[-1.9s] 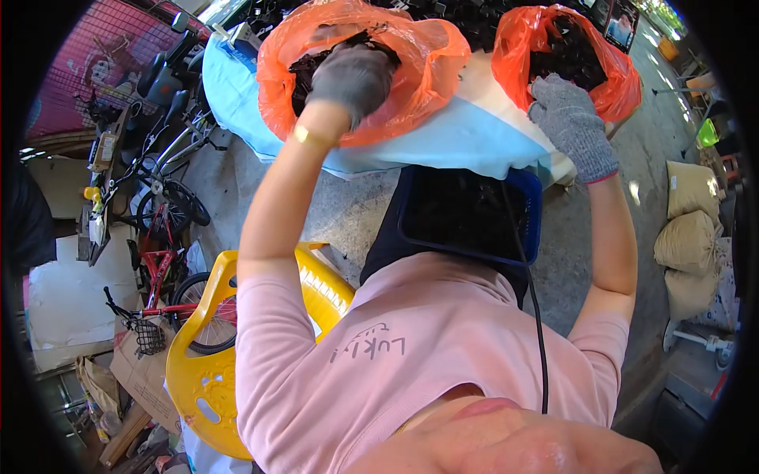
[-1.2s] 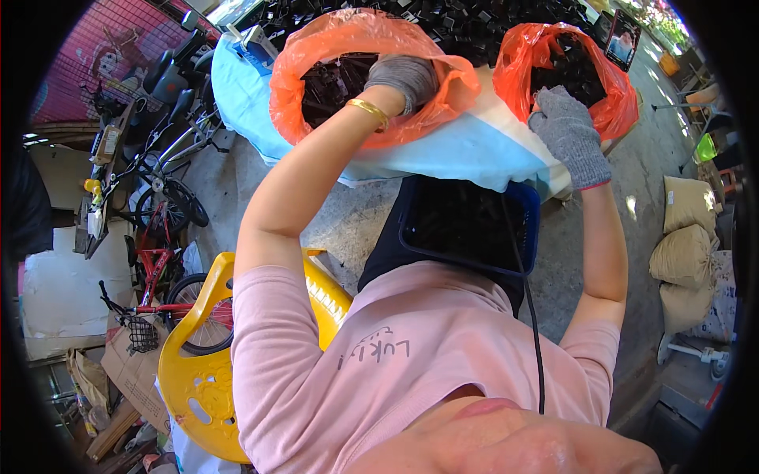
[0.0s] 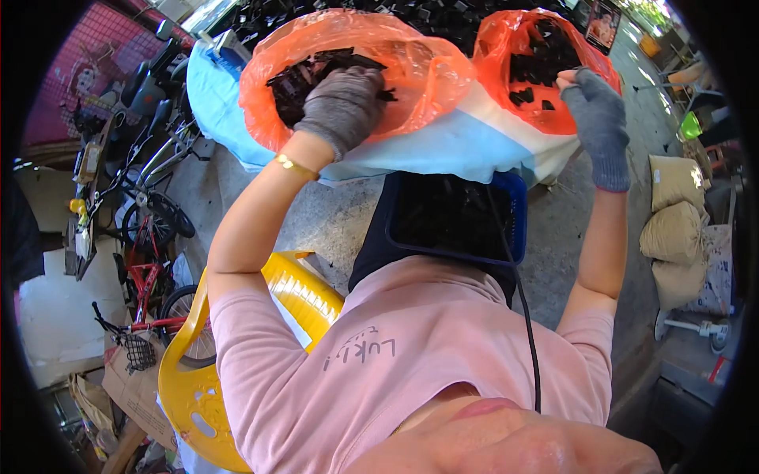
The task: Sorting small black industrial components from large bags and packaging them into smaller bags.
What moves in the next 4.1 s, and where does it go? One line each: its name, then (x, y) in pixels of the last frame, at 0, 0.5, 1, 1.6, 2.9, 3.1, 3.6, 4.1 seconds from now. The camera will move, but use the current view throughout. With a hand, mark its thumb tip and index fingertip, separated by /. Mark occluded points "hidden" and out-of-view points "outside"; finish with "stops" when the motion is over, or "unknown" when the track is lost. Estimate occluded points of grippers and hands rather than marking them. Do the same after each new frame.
long black plastic component: hidden hidden hidden (465, 160) (467, 203) hidden hidden hidden
small black plastic clip: hidden hidden hidden (514, 126) (466, 192) hidden hidden hidden
left hand: (378, 96)/(376, 82) (383, 126)/(396, 114) (371, 79)/(375, 64) (445, 170)/(456, 160) (473, 226)/(473, 218) (471, 230)/(474, 218) (347, 100)/(336, 94) (327, 79)/(325, 70)
right hand: (561, 84)/(560, 77) (522, 93)/(527, 84) (539, 86)/(545, 75) (521, 127)/(515, 118) (478, 174)/(446, 187) (467, 183)/(458, 180) (538, 104)/(551, 98) (535, 91)/(543, 83)

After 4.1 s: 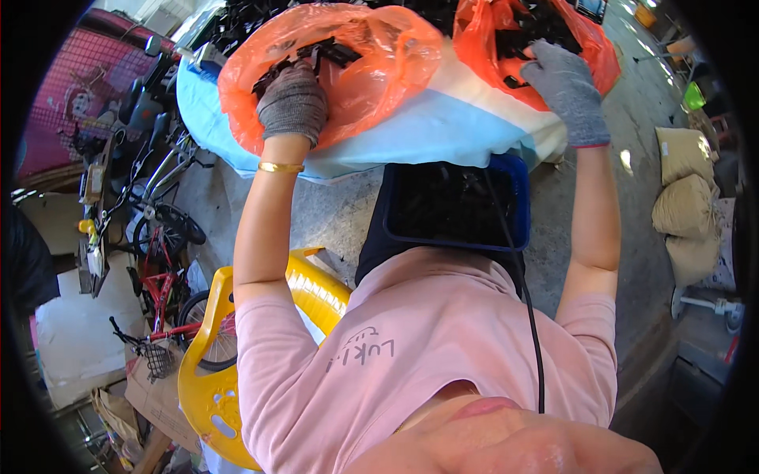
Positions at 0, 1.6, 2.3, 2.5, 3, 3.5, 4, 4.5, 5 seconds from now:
long black plastic component: hidden (445, 162) (450, 173) (446, 174) (467, 211) hidden hidden hidden hidden
long black plastic component: hidden hidden hidden hidden hidden hidden (326, 104) (456, 181) (459, 183)
small black plastic clip: hidden (464, 152) (466, 171) (460, 173) hidden hidden hidden hidden hidden
left hand: (308, 78)/(305, 69) (426, 181)/(438, 168) (433, 183)/(441, 175) (432, 181)/(438, 172) (476, 237)/(482, 230) (376, 160)/(375, 141) (316, 110)/(317, 95) (452, 199)/(461, 177) (447, 197)/(449, 169)
right hand: (527, 66)/(535, 56) (477, 151)/(465, 143) (473, 166)/(464, 164) (473, 169)/(464, 168) (481, 174)/(449, 187) (528, 73)/(534, 65) (521, 73)/(528, 62) (473, 153)/(464, 145) (471, 186)/(475, 170)

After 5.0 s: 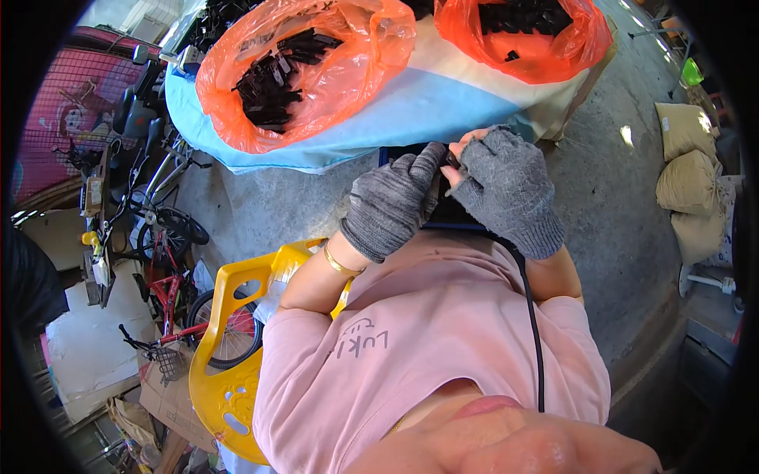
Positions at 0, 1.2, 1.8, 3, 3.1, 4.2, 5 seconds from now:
long black plastic component: hidden hidden hidden (301, 94) (308, 92) (439, 150) (458, 171)
left hand: (434, 179)/(434, 150) (425, 161)/(432, 162) (464, 203)/(472, 188) (301, 92)/(300, 63) (301, 97)/(301, 66) (424, 164)/(436, 152) (465, 192)/(470, 184)
right hand: (457, 166)/(459, 148) (456, 148)/(451, 153) (428, 177)/(416, 153) (496, 72)/(496, 52) (495, 73)/(495, 54) (459, 133)/(454, 132) (449, 135)/(428, 153)

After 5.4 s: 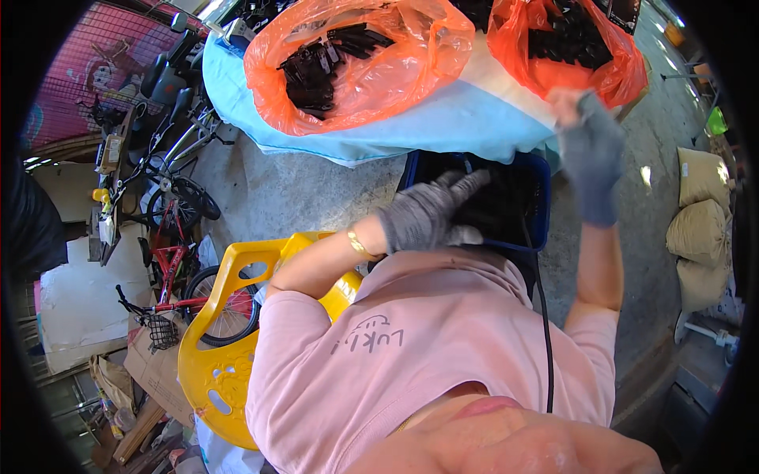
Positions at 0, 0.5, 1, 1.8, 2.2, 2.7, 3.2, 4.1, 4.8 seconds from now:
long black plastic component: hidden hidden (355, 34) (448, 138) (444, 151) (469, 165) (489, 157) hidden hidden
small black plastic clip: hidden hidden hidden hidden hidden (551, 118) (502, 152) hidden hidden
left hand: (476, 214)/(479, 184) (387, 40)/(391, 32) (359, 44)/(366, 39) (455, 162)/(458, 135) (463, 176)/(458, 130) (468, 176)/(469, 137) (479, 170)/(489, 154) (497, 211)/(504, 200) (423, 142)/(424, 127)
right hand: (557, 104)/(550, 99) (565, 92)/(575, 81) (553, 98)/(552, 77) (547, 78)/(552, 67) (561, 77)/(562, 66) (557, 115)/(548, 105) (512, 141)/(504, 140) (482, 172)/(473, 164) (556, 83)/(560, 72)

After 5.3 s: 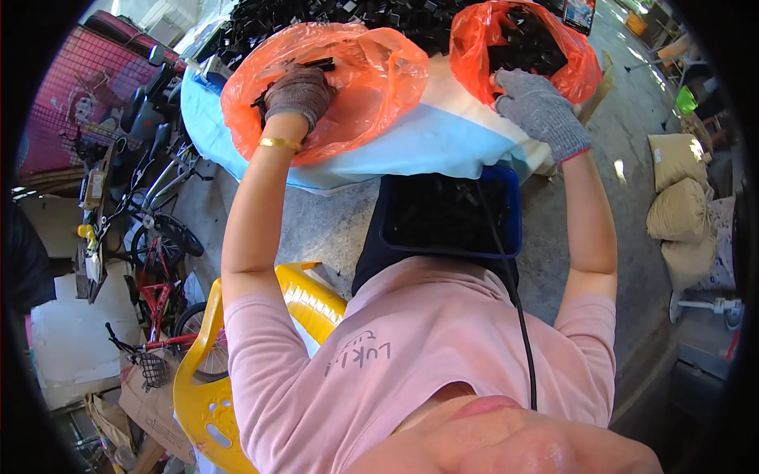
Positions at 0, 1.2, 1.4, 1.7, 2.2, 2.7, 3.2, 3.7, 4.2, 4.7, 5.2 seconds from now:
long black plastic component: hidden (402, 152) (435, 180) (450, 205) (458, 184) (455, 184) (467, 200) (474, 218) hidden hidden hidden
small black plastic clip: hidden (463, 176) (467, 176) (471, 175) (476, 174) (468, 180) (484, 198) hidden hidden hidden hidden
left hand: (330, 84)/(315, 83) (420, 176)/(416, 127) (440, 204)/(442, 157) (447, 220)/(459, 175) (446, 196)/(452, 182) (441, 192)/(450, 188) (450, 202)/(456, 199) (465, 226)/(468, 210) (358, 81)/(345, 73) (360, 88)/(357, 73) (335, 107)/(322, 103)
right hand: (502, 100)/(503, 83) (471, 175)/(467, 161) (474, 177)/(472, 162) (466, 192)/(466, 185) (484, 163)/(478, 156) (476, 166)/(472, 165) (484, 159)/(461, 162) (499, 102)/(494, 96) (506, 77)/(514, 70) (510, 78)/(514, 63) (507, 91)/(511, 84)

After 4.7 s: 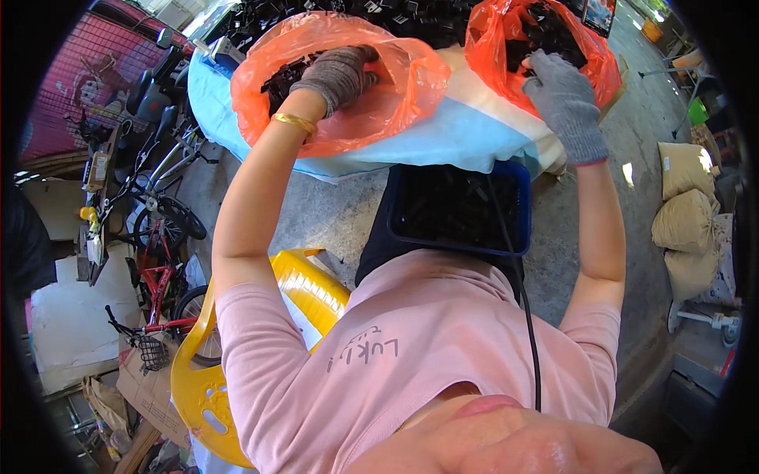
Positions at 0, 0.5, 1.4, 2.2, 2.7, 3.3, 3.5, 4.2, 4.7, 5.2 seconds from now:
large orange plastic bag: (339, 83) (339, 83) (339, 83) (339, 83) (339, 83) (339, 83) (339, 83) (339, 83) (326, 79) (314, 83)
long black plastic component: hidden hidden (449, 147) (463, 159) (462, 168) hidden hidden hidden hidden hidden
left hand: (373, 75)/(370, 60) (346, 93)/(332, 89) (437, 163)/(449, 147) (449, 167)/(454, 159) (450, 172)/(456, 166) (477, 214)/(481, 200) (472, 225)/(476, 194) (344, 49)/(337, 40) (351, 97)/(347, 80) (329, 85)/(326, 74)
right hand: (530, 76)/(534, 62) (526, 89)/(530, 82) (529, 101)/(529, 88) (483, 148)/(476, 146) (480, 156)/(471, 153) (463, 153)/(461, 152) (549, 62)/(555, 53) (527, 91)/(527, 78) (533, 84)/(532, 72) (504, 142)/(502, 132)

